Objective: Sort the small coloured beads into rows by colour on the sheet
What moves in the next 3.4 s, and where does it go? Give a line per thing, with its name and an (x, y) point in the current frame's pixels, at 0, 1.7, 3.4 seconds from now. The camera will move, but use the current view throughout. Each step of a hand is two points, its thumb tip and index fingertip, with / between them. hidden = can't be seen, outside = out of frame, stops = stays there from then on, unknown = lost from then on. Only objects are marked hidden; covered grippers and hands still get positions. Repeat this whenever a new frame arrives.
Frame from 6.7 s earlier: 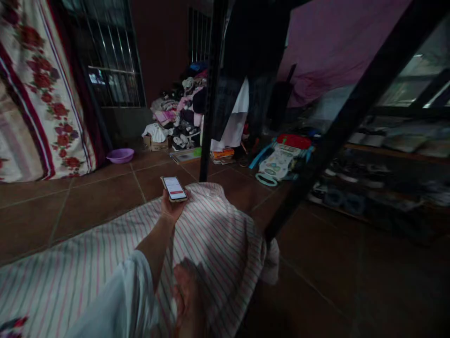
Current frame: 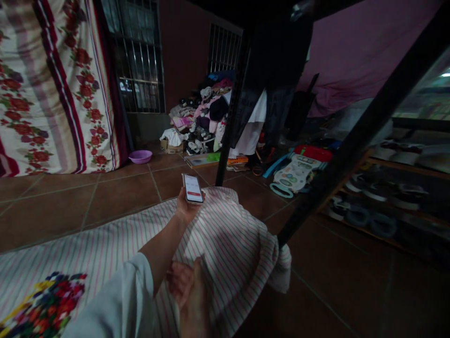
smartphone: (193, 189) outside outside
left hand: (184, 187)/(194, 185) outside unknown
right hand: (194, 258)/(176, 260) (129, 249)/(119, 246) (137, 248)/(130, 247)

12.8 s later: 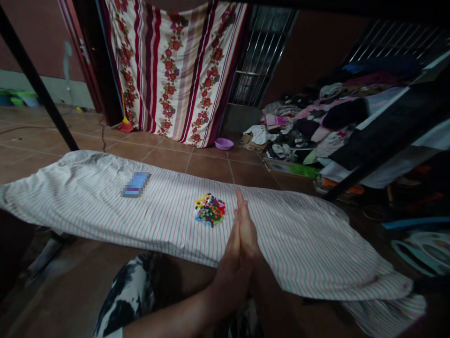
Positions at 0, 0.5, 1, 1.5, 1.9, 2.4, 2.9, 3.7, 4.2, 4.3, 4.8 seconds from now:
pile of small coloured beads: (210, 209) (213, 209) (212, 207) (209, 208) (209, 207) (211, 208) (212, 206) (209, 202) (205, 199) (203, 200) (201, 202)
left hand: (245, 245)/(238, 222) (206, 221)/(203, 202) (204, 216)/(203, 203) (200, 207)/(201, 205) (195, 202)/(195, 201) (199, 202)/(199, 199) (206, 201)/(206, 201) (222, 237)/(220, 209) (207, 218)/(205, 199) (206, 218)/(202, 198) (203, 217)/(197, 195)
right hand: (244, 201)/(236, 191) (230, 208)/(227, 205) (226, 209)/(219, 203) (216, 204)/(210, 200) (230, 203)/(224, 198) (224, 207)/(217, 198) (220, 205)/(212, 199) (224, 212)/(224, 216) (208, 200)/(202, 200) (212, 193)/(208, 194) (208, 190)/(204, 189)

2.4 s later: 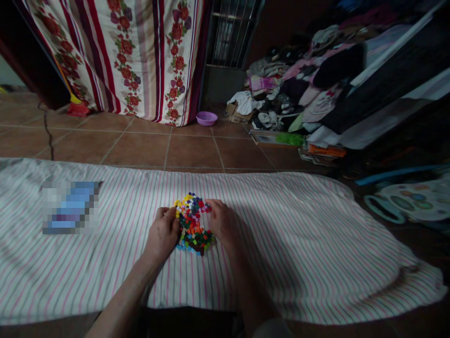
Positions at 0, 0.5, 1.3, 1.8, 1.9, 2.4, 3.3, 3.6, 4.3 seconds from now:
pile of small coloured beads: (193, 223) (194, 225) (190, 218) (182, 216) (179, 219) (178, 219) (178, 223) stops
left hand: (175, 217)/(176, 209) (184, 218)/(186, 212) (214, 267)/(206, 227) (189, 240)/(182, 213) (187, 241)/(179, 212) (184, 237)/(171, 209) (172, 211)/(172, 198) (175, 209)/(174, 197) (173, 204)/(172, 194)
right hand: (213, 213)/(202, 201) (206, 216)/(194, 208) (213, 224)/(213, 229) (188, 214)/(180, 213) (193, 202)/(188, 202) (188, 195)/(182, 191) (191, 203)/(182, 198) (188, 205)/(181, 197) (186, 202)/(180, 192)

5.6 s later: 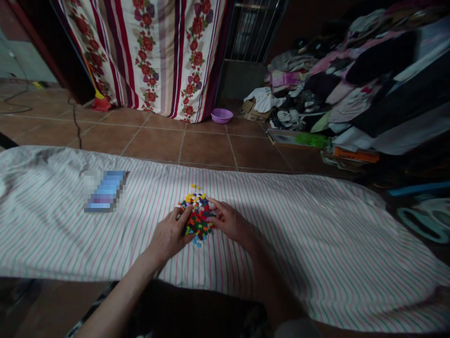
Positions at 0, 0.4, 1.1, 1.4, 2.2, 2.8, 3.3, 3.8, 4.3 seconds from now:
left hand: (190, 232)/(192, 206) (193, 222)/(194, 202) (184, 228)/(184, 209) (199, 248)/(194, 216) (184, 206)/(181, 200) (185, 205)/(184, 195) unknown
right hand: (210, 219)/(207, 200) (207, 213)/(201, 201) (216, 222)/(216, 223) (209, 225)/(207, 223) (220, 202)/(213, 197) (208, 203)/(199, 194) (199, 204)/(189, 195) (212, 205)/(205, 199) (209, 211)/(199, 194)

